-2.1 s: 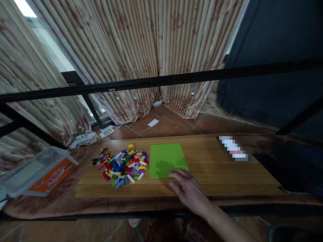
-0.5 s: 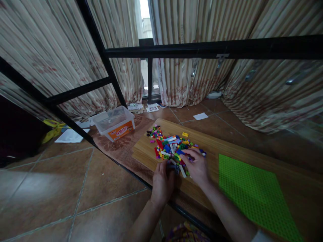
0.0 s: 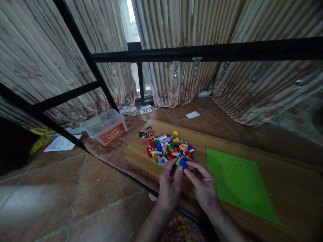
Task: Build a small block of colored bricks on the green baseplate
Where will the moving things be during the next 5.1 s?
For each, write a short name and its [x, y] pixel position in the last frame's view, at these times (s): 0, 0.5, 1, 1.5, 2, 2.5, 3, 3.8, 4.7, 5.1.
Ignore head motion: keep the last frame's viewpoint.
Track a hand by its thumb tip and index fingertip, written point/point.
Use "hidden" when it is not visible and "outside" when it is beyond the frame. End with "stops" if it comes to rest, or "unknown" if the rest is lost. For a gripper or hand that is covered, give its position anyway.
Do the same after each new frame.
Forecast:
blue brick: [184, 163] [195, 176] [206, 178] hidden hidden hidden hidden [196, 173] [192, 166] [192, 166]
lime green and blue brick piece: [179, 162] [189, 171] [196, 181] hidden hidden hidden hidden hidden hidden hidden
small purple, teal and yellow brick stack: hidden hidden hidden [199, 180] [195, 175] [193, 175] [194, 171] [185, 173] hidden hidden
left hand: [182, 168]/[181, 159] [192, 178]/[192, 168] [201, 189]/[201, 180] [189, 169]/[190, 172] [197, 176]/[197, 177] [192, 171]/[193, 172] [194, 170]/[194, 175] [181, 164]/[183, 168] [191, 169]/[191, 173] [193, 169]/[191, 172]
right hand: [186, 171]/[187, 163] [198, 174]/[196, 167] [210, 181]/[209, 172] [205, 178]/[200, 169] [199, 173]/[194, 176] [197, 172]/[191, 170] [196, 172]/[189, 171] [195, 170]/[193, 166] [189, 176]/[185, 175] [190, 173]/[187, 177]

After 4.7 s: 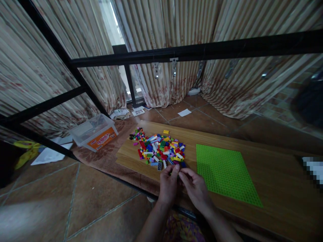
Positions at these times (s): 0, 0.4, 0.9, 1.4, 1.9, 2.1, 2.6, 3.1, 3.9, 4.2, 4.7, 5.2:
lime green and blue brick piece: hidden hidden hidden hidden [169, 165] [174, 169] [182, 179] [182, 196] hidden hidden hidden hidden
left hand: [181, 166]/[181, 171] [182, 166]/[182, 170] [172, 155]/[169, 157] [172, 152]/[168, 151] [158, 152]/[171, 154] [162, 157]/[176, 157] [176, 173]/[180, 174] [182, 191]/[186, 202] [160, 160]/[160, 151] [160, 156]/[161, 148] [152, 138]/[155, 135] [151, 137]/[154, 137]
right hand: [179, 174]/[177, 173] [180, 171]/[178, 175] [181, 162]/[179, 162] [178, 159]/[173, 155] [186, 171]/[181, 168] [177, 176]/[176, 165] [180, 183]/[181, 175] [178, 201]/[175, 193] [172, 159]/[166, 153] [164, 146]/[162, 141] [165, 153]/[162, 149] [163, 141]/[161, 140]

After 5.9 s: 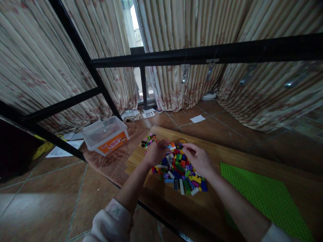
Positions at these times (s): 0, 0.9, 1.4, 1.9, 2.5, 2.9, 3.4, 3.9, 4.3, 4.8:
dark green brick: hidden hidden hidden hidden hidden hidden [158, 157] [161, 173] [191, 187] [254, 205]
yellow brick: hidden hidden hidden hidden hidden hidden [184, 152] [185, 152] [233, 181] [305, 232]
orange brick: [173, 145] [192, 161] [207, 174] [195, 164] [194, 163] [191, 164] [188, 165] [188, 165] [188, 165] hidden
pale blue brick: [171, 148] [184, 171] [167, 171] hidden hidden hidden hidden hidden hidden hidden
left hand: [168, 150]/[171, 144] [188, 175]/[184, 166] [170, 172]/[169, 168] [168, 170]/[172, 163] [159, 164]/[160, 156] [158, 157]/[161, 153] [157, 161]/[158, 155] [159, 173]/[163, 172] [190, 184]/[191, 185] [266, 212]/[253, 204]
right hand: [183, 149]/[181, 146] [190, 167]/[186, 166] [194, 169]/[192, 167] [190, 165]/[185, 158] [189, 166]/[186, 154] [187, 166]/[184, 157] [192, 153]/[187, 150] [189, 153]/[185, 152] [237, 183]/[229, 178] outside/[303, 231]

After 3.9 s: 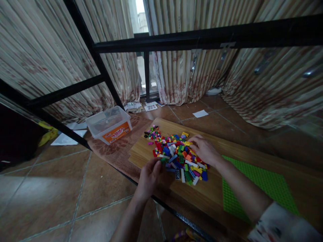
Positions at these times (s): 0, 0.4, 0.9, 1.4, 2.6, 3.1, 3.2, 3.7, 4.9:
dark green brick: [164, 161] [192, 175] [248, 192] [240, 183] [242, 187] [241, 182] [242, 181] [244, 178] [244, 178]
yellow brick: [188, 143] [234, 171] [300, 219] [273, 211] [286, 211] [290, 212] stops
left hand: [162, 161]/[165, 160] [192, 172]/[192, 173] [264, 199]/[251, 192] [247, 188]/[244, 182] [246, 194]/[245, 183] [243, 185]/[247, 184] [244, 185]/[248, 184] [242, 180]/[249, 180] [241, 176]/[245, 179]
right hand: [192, 145]/[188, 143] [238, 173]/[230, 169] [311, 228]/[297, 218] [267, 215]/[263, 202] [278, 209]/[271, 203] [282, 209]/[274, 203] stops

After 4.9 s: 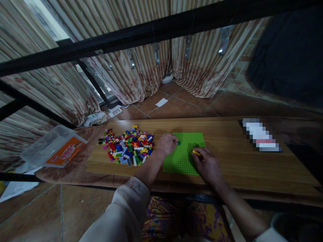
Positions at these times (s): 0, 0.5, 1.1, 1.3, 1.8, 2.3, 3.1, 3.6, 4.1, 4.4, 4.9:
yellow brick: [196, 153] [196, 153] [194, 143] [187, 141] [185, 143] stops
blue brick: [150, 152] [150, 152] [150, 152] [150, 152] [150, 152] [150, 152] [150, 152] [150, 152] [150, 153] [151, 153] [177, 159]
left hand: [175, 143]/[178, 144] [175, 143]/[178, 143] [175, 146]/[178, 141] [174, 147]/[177, 138] [175, 147]/[178, 139] [177, 148]/[183, 144] [176, 152]/[182, 143] [155, 171]/[159, 163] [156, 172]/[160, 172] [156, 172]/[159, 171] [155, 170]/[157, 164]
right hand: [193, 154]/[192, 152] [193, 154]/[192, 152] [194, 145]/[191, 142] [188, 144]/[184, 139] [186, 144]/[184, 143] [185, 144]/[182, 144] [185, 144]/[182, 142] [169, 158]/[166, 155] [151, 155]/[150, 150] [153, 155]/[150, 151] [181, 163]/[178, 155]

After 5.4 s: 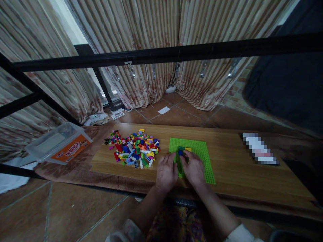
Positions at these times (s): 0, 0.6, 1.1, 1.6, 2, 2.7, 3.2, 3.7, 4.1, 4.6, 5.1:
blue brick: [181, 153] [180, 152] [179, 154] [179, 153] [182, 155] [190, 157] [184, 157] stops
left hand: [175, 165]/[176, 154] [177, 158]/[177, 145] [177, 159]/[177, 146] [177, 159]/[177, 147] [174, 161]/[175, 148] [177, 163]/[178, 151] [179, 165]/[178, 154] [180, 165]/[178, 154] [180, 165]/[181, 156] stops
right hand: [183, 156]/[184, 152] [181, 155]/[181, 152] [181, 156]/[179, 154] [182, 157]/[178, 155] [189, 159]/[183, 154] [191, 160]/[190, 156] [185, 160]/[184, 157] [184, 160]/[184, 157] [184, 159]/[183, 158] [188, 164]/[183, 159] [188, 163]/[181, 159]

